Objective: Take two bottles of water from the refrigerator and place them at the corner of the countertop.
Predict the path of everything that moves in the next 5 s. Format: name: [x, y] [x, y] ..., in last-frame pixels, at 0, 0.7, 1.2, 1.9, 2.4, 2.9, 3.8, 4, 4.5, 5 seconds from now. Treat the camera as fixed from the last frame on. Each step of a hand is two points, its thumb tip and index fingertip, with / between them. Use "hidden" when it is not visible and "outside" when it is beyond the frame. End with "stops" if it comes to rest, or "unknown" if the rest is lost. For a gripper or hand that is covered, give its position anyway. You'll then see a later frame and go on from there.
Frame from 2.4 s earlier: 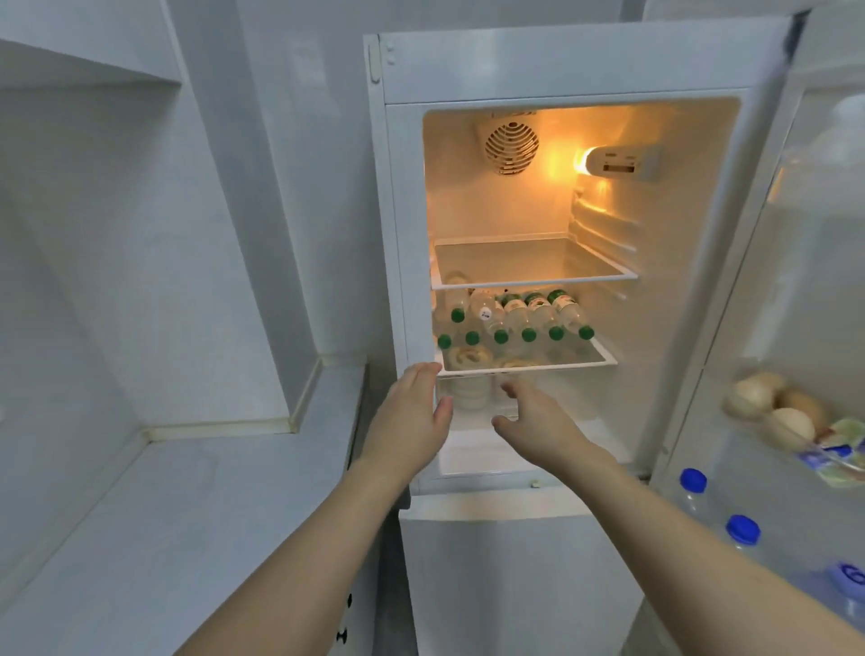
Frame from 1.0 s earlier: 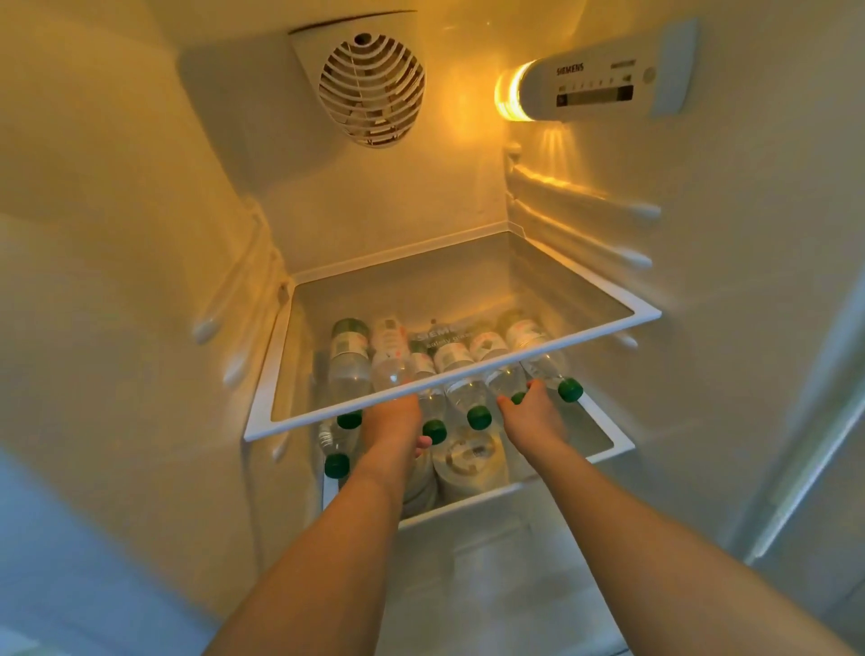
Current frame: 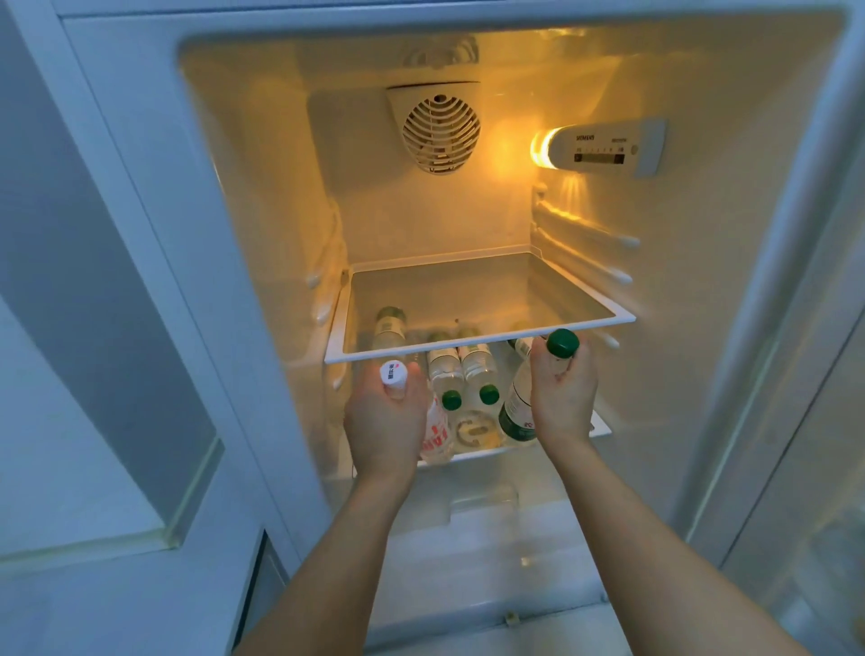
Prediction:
white-capped water bottle with red lettering: [423, 419] [440, 414] [402, 505] outside hidden hidden hidden hidden hidden hidden
green-capped water bottle with green and white label: [532, 394] [528, 393] [511, 464] outside hidden hidden hidden hidden hidden hidden
left hand: [411, 361]/[405, 370] [447, 361]/[449, 365] [388, 426]/[400, 424] outside unknown
right hand: [540, 338]/[547, 341] [516, 333]/[527, 340] [516, 378]/[520, 383] outside unknown

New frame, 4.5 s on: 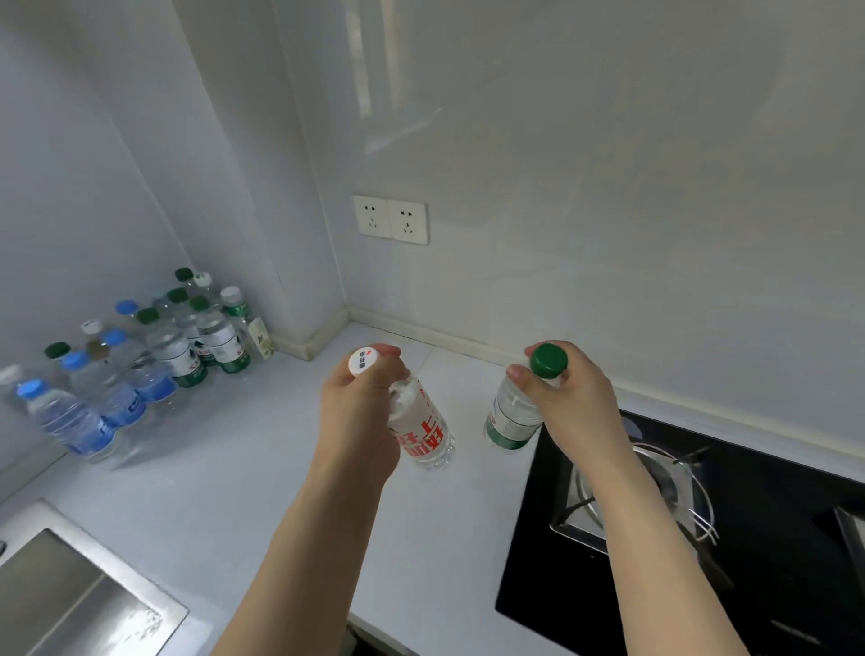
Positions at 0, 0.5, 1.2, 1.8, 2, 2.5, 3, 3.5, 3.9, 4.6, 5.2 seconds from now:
white-capped water bottle with red lettering: [411, 415] [264, 375] [138, 401] [150, 408] [158, 396] [173, 380] [155, 381] [155, 381] hidden hidden hidden
green-capped water bottle with green and white label: [520, 404] [350, 347] [198, 342] [183, 354] [175, 348] [178, 346] [178, 346] [178, 346] hidden hidden hidden
left hand: [402, 372]/[400, 353] [241, 331]/[238, 317] [121, 362]/[113, 351] [132, 371]/[134, 365] [143, 363]/[133, 351] [154, 351]/[142, 343] [192, 350]/[164, 327] [363, 339]/[358, 312] [597, 419]/[603, 374] unknown
right hand: [513, 363]/[525, 353] [330, 312]/[342, 307] [169, 321]/[183, 315] [151, 334]/[168, 322] [163, 325]/[170, 312] [212, 348]/[216, 330] [251, 326]/[259, 303] [401, 340]/[414, 312] [662, 458]/[692, 418] unknown

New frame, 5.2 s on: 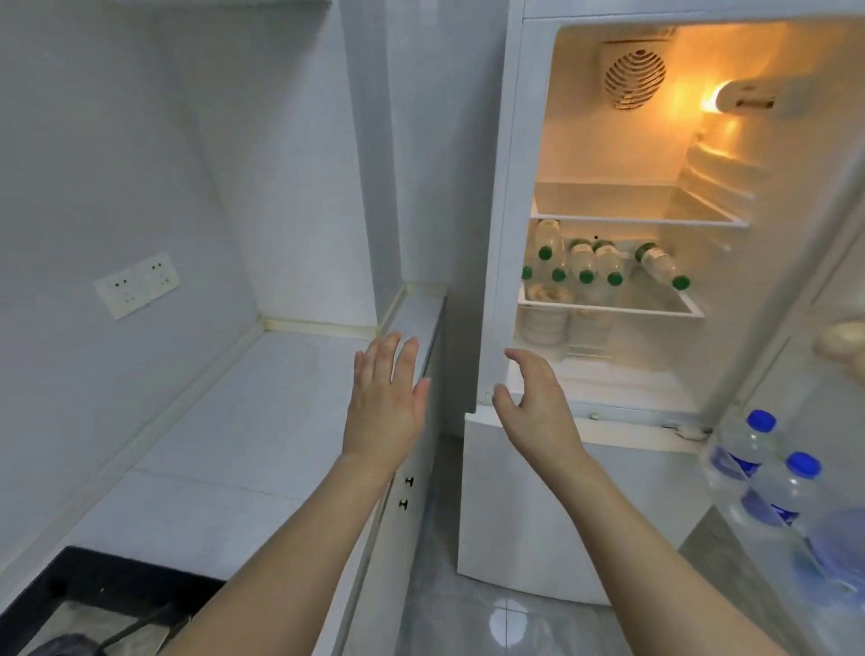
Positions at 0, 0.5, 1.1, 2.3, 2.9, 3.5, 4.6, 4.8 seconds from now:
green-capped water bottle with green and white label: [547, 238] [547, 238] [547, 238] [562, 258] [581, 257] [562, 284] [331, 630] outside
green-capped water bottle with green and white label: [608, 262] [608, 262] [608, 262] [652, 259] [661, 255] [643, 273] [416, 497] [340, 616]
left hand: [422, 381]/[410, 343] [547, 302]/[544, 277] [564, 254]/[555, 259] [582, 236]/[564, 231] [594, 227]/[595, 233] [570, 243]/[562, 256] [297, 545]/[295, 567] outside
right hand: [501, 381]/[506, 346] [593, 306]/[601, 284] [620, 273]/[639, 269] [655, 256]/[670, 258] [677, 226]/[685, 230] [662, 226]/[669, 225] [390, 415]/[406, 419] [293, 521]/[313, 525]

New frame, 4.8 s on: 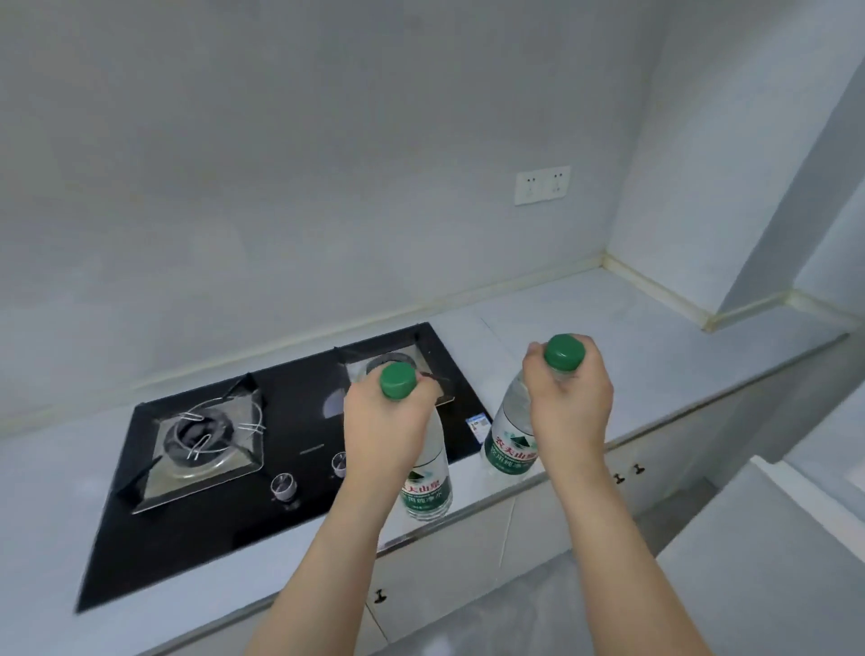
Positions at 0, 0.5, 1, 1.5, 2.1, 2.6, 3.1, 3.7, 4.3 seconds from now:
green-capped water bottle with green and white label: [420, 453] outside outside outside outside outside outside outside outside
green-capped water bottle with green and white label: [523, 417] [197, 496] outside outside outside outside outside outside outside
left hand: [428, 383]/[411, 402] [49, 481]/[40, 504] outside outside outside outside outside outside outside
right hand: [533, 343]/[543, 352] [193, 394]/[198, 404] outside outside outside outside outside outside outside

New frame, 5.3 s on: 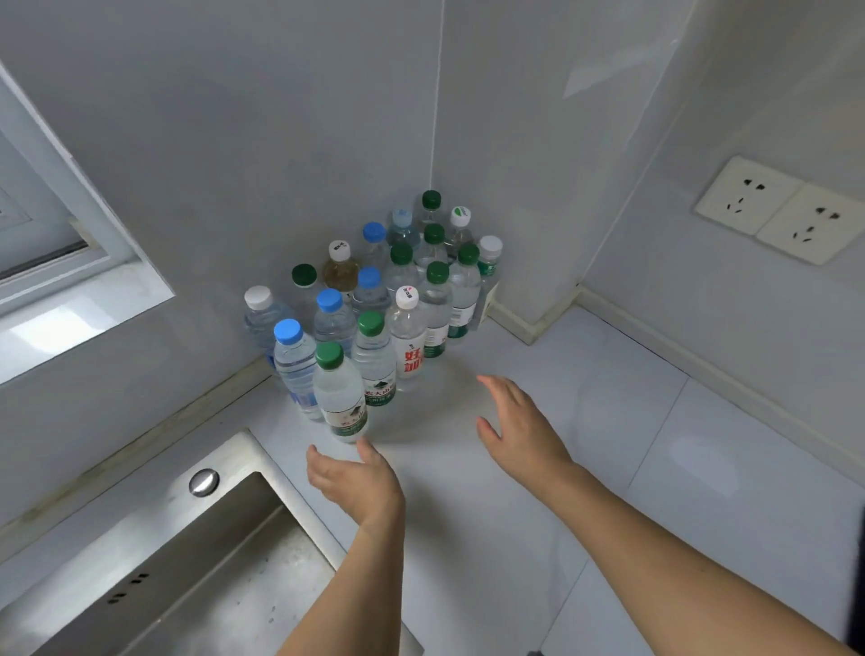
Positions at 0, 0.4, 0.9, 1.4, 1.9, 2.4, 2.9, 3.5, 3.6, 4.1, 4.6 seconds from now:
left hand: [361, 440]/[312, 447] [547, 459]/[523, 426] outside unknown
right hand: [481, 413]/[480, 374] [624, 509]/[630, 463] outside unknown

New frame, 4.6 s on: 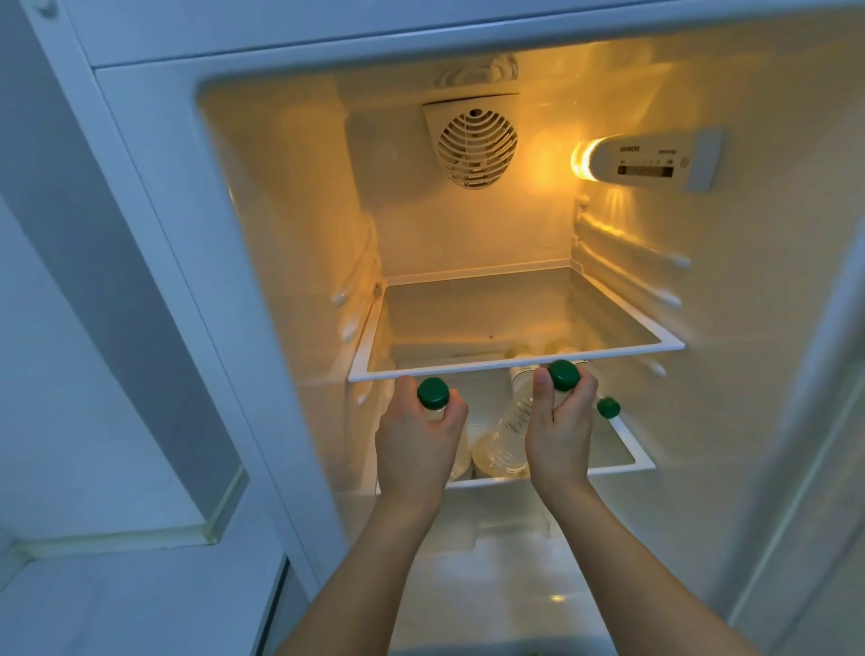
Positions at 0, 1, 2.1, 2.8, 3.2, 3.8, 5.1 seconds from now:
green-capped clear bottle without label: [449, 440] [407, 529] hidden hidden hidden hidden hidden
green-capped clear bottle without label: [518, 430] [533, 517] hidden hidden hidden hidden hidden
left hand: [455, 390]/[437, 393] [390, 483]/[389, 475] unknown
right hand: [541, 367]/[555, 363] [539, 440]/[550, 447] unknown

